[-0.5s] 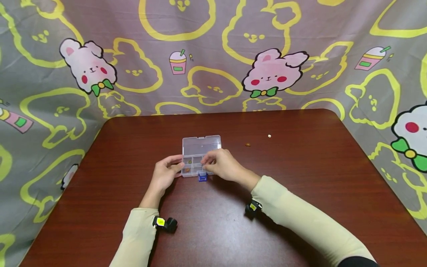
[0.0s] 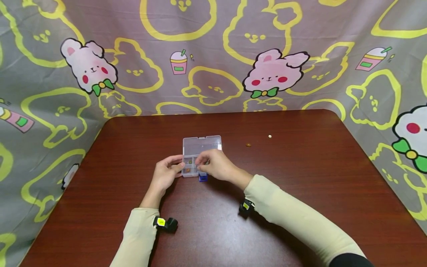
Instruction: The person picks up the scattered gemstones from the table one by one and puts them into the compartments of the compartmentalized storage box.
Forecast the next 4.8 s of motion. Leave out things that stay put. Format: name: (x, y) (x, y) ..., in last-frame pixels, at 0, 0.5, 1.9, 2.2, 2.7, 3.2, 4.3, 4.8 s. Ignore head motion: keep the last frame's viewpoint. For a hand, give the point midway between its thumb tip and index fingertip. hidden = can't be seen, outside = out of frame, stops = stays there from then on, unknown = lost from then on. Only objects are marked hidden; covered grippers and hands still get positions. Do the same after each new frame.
right hand: (197, 167) (195, 168) (213, 166) (225, 165) (239, 164) (248, 158) (248, 146) (247, 146)

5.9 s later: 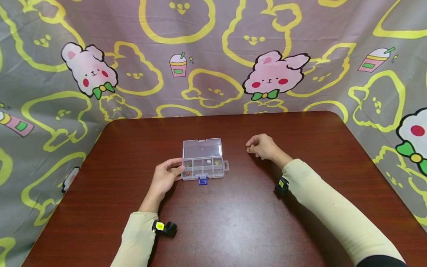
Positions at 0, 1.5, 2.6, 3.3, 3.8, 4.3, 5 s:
amber gemstone: (248, 148) (249, 155) (235, 164) (221, 165) (212, 166) (207, 167) (207, 169)
right hand: (247, 149) (248, 157) (233, 166) (220, 168) (212, 169) (206, 169) (206, 171)

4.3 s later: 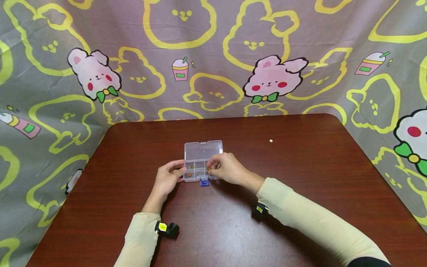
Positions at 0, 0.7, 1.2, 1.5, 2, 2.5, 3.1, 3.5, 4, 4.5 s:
right hand: (208, 171) (207, 172) (211, 171) (217, 170) (234, 171) (250, 170) (267, 161) (273, 155) (276, 148) (273, 143)

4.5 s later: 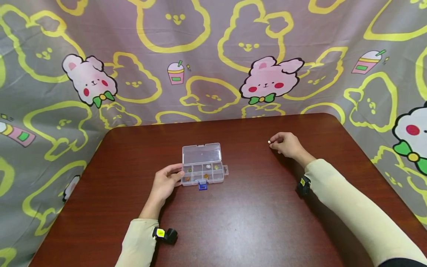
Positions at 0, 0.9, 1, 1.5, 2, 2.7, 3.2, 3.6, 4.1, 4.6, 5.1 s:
small cream-white gemstone: (269, 142) (269, 142) (269, 142) (269, 142) (269, 141) (269, 142) (271, 143) (270, 146) (266, 151) (253, 159) (238, 168)
right hand: (271, 144) (269, 142) (269, 142) (269, 142) (269, 143) (268, 144) (271, 144) (270, 147) (266, 152) (254, 160) (238, 170)

